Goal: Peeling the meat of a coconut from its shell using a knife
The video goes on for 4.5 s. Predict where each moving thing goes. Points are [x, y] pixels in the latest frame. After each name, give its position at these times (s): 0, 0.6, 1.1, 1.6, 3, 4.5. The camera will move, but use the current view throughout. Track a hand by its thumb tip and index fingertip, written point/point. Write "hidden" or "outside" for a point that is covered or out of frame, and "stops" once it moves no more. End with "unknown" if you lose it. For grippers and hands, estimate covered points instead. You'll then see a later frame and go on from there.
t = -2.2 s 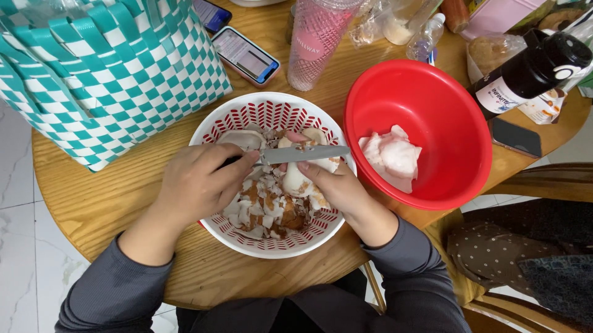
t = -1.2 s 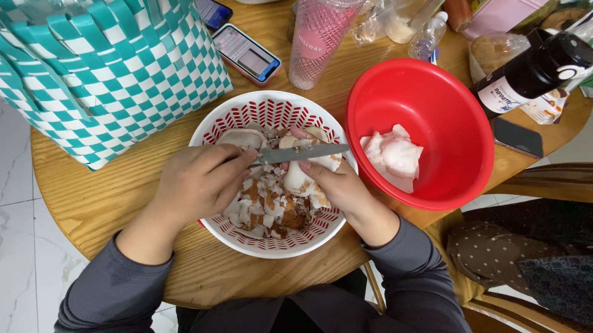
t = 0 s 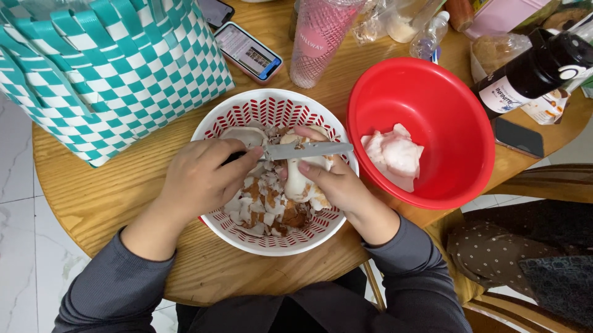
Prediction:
black-handled knife: [285, 152] [285, 154] [279, 148] [280, 150] [273, 135] [282, 151]
piece of coconut meat: [304, 178] [302, 180] [308, 171] [307, 174] [310, 169] [317, 175]
left hand: [247, 161]/[256, 154] [247, 164]/[253, 159] [244, 162]/[250, 152] [245, 161]/[252, 154] [244, 152]/[246, 141] [250, 159]/[254, 153]
right hand: [292, 166]/[289, 128] [290, 179]/[280, 141] [299, 166]/[298, 131] [299, 164]/[294, 133] [310, 142]/[291, 147] [314, 163]/[287, 131]

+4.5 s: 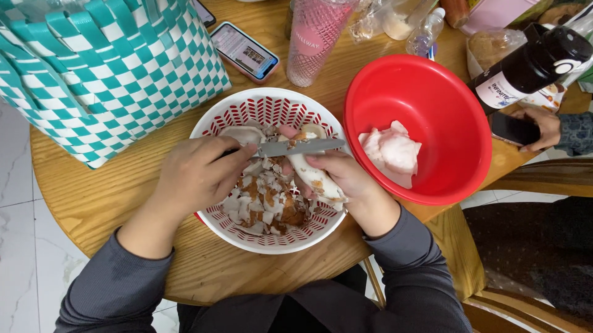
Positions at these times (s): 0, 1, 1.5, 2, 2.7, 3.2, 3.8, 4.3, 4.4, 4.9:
black-handled knife: [278, 149] [273, 141] [279, 153] [283, 160] [279, 153] [271, 148] [264, 135] [275, 157] stops
left hand: [246, 158]/[250, 152] [243, 156]/[248, 146] [248, 162]/[250, 156] [248, 168]/[256, 161] [242, 158]/[247, 151] [234, 155]/[240, 148] [235, 150]/[237, 138] [241, 160]/[244, 155] stops
right hand: [310, 161]/[283, 129] [304, 163]/[275, 143] [308, 163]/[289, 122] [298, 174]/[281, 125] [301, 175]/[282, 127] [301, 174]/[284, 126] [301, 173]/[287, 135] [294, 166]/[288, 118] [292, 167]/[286, 118] [295, 174]/[280, 130]

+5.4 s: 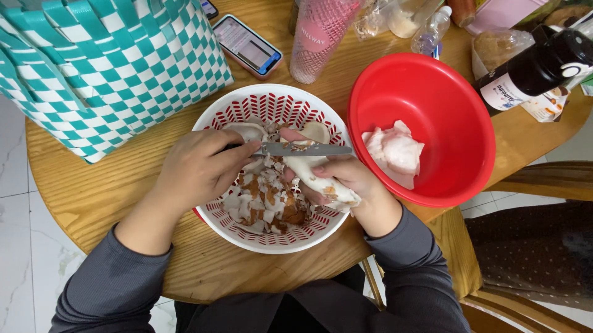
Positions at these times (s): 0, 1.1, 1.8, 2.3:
black-handled knife: [283, 149] [214, 145] [122, 233] [176, 193]
piece of coconut meat: [317, 176] [321, 159] [314, 169] [320, 164]
left hand: [249, 155]/[255, 146] [182, 161]/[187, 150] [96, 245]/[112, 234] [160, 226]/[162, 208]
right hand: [316, 173]/[284, 131] [316, 143]/[299, 127] [312, 159]/[289, 141] [323, 144]/[297, 131]

